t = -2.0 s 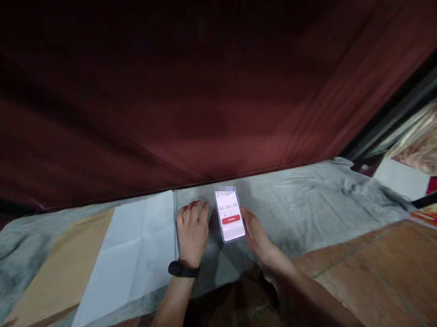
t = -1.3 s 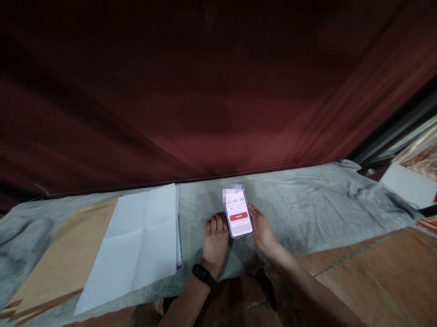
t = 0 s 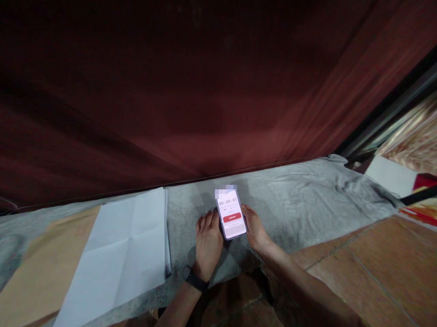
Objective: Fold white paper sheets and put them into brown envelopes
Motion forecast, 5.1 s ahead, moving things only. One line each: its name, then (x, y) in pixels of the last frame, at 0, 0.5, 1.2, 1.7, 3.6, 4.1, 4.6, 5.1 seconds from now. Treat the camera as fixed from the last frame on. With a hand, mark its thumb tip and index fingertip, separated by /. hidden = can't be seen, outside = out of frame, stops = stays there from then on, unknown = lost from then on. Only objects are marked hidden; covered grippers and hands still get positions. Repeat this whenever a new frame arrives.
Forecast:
smartphone in purple case: (231, 213) (235, 211) (242, 207) (254, 199) (311, 196) (312, 197) (309, 199) (309, 199)
left hand: (215, 224)/(221, 213) (222, 230)/(221, 217) (214, 233)/(220, 218) (210, 232)/(218, 219) (205, 237)/(217, 222) (204, 231)/(206, 219) (116, 241)/(94, 240) (112, 248)/(86, 247)
right hand: (238, 206)/(237, 209) (242, 207)/(242, 208) (248, 201)/(247, 204) (260, 195)/(258, 198) (319, 191)/(316, 189) (318, 193)/(317, 194) (268, 195)/(266, 190) (222, 225)/(214, 220)

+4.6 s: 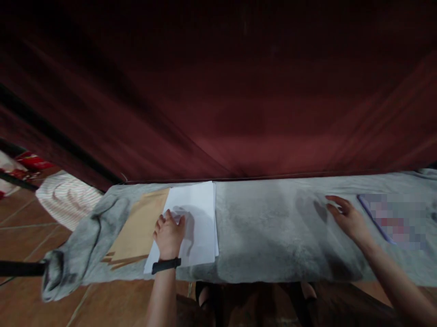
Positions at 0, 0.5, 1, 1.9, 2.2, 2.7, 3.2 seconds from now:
left hand: (181, 216)/(168, 211) (178, 220)/(163, 215) (177, 223)/(165, 214) (178, 222)/(169, 216) (175, 221)/(171, 223) (172, 225)/(168, 227) (167, 223)/(164, 224)
right hand: (320, 205)/(317, 199) (265, 225)/(256, 218) (264, 224)/(255, 218) (262, 223)/(254, 217) (256, 223)/(246, 217) (228, 224)/(220, 219) (219, 223)/(212, 218)

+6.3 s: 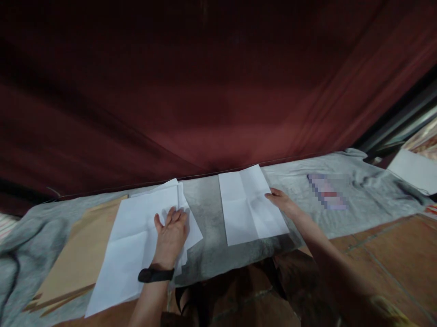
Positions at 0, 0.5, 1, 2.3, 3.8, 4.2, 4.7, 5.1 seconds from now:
white paper sheet: (249, 204) (245, 209) (247, 210) (240, 190) (236, 226) (239, 223) (239, 220) (239, 219)
left hand: (180, 226)/(188, 217) (220, 221)/(222, 210) (223, 220)/(223, 208) (220, 198)/(213, 202) (209, 224)/(218, 218) (242, 231)/(246, 218) (242, 237)/(242, 221) (244, 260)/(242, 235)
right hand: (265, 197)/(264, 196) (263, 202)/(259, 200) (266, 206)/(265, 207) (268, 187)/(271, 188) (265, 228)/(250, 219) (265, 226)/(252, 215) (265, 233)/(254, 219) (266, 232)/(254, 217)

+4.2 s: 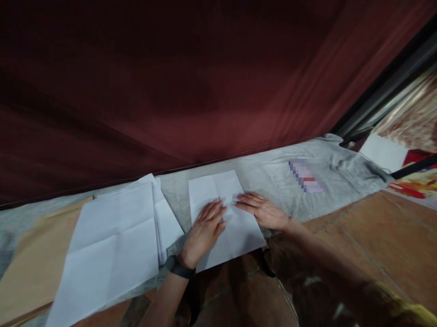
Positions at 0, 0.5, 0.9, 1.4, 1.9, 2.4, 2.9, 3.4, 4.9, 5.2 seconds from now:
white paper sheet: (222, 215) (222, 213) (222, 211) (222, 209) (224, 213) (224, 212) (223, 211) (220, 197) stops
left hand: (225, 223)/(229, 210) (225, 229)/(226, 213) (227, 251)/(225, 227) (215, 255)/(233, 234) (186, 246)/(203, 226) (192, 236)/(210, 222) (195, 235)/(206, 223) (199, 216)/(196, 225) (198, 214)/(197, 222) (198, 215)/(197, 221)
right hand: (248, 216)/(235, 206) (248, 222)/(237, 210) (249, 222)/(238, 208) (250, 225)/(239, 215) (259, 217)/(244, 212) (257, 212)/(244, 209) (252, 214)/(243, 210) (249, 201)/(249, 207) (248, 200)/(247, 198) (248, 200)/(247, 198)

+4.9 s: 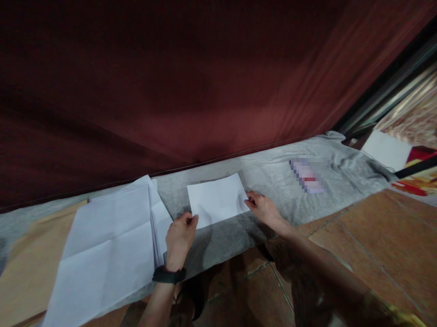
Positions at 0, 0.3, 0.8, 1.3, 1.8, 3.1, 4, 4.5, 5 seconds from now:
left hand: (196, 216)/(195, 224) (196, 217)/(195, 224) (196, 218)/(195, 225) (196, 219)/(195, 223) (196, 219)/(195, 225) (196, 219)/(191, 218) (197, 219)/(193, 217) (222, 224)/(218, 208) (233, 234)/(221, 210)
right hand: (247, 201)/(246, 199) (247, 202)/(246, 199) (247, 203)/(246, 198) (248, 203)/(245, 196) (247, 202)/(246, 196) (249, 200)/(248, 192) (219, 236)/(213, 219) (222, 234)/(215, 218) (226, 233)/(218, 216)

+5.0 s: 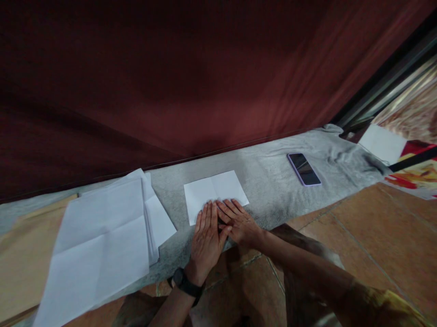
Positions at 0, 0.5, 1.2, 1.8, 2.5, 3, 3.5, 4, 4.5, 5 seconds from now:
white paper sheet: (216, 195) (215, 195) (214, 195) (215, 195) (215, 194) (214, 195) (214, 198) (207, 205) (214, 209) (217, 212)
left hand: (228, 228)/(216, 204) (226, 231)/(211, 207) (216, 234)/(197, 213) (219, 231)/(208, 209) (200, 222)/(193, 209) (193, 211)/(181, 202) (203, 222)/(199, 215) unknown
right hand: (221, 226)/(213, 210) (227, 224)/(222, 205) (236, 218)/(235, 198) (228, 221)/(226, 198) (232, 225)/(232, 203) (230, 223)/(228, 205) (225, 222)/(218, 205) (232, 206)/(217, 198) (237, 211)/(223, 205) (237, 224)/(223, 209)

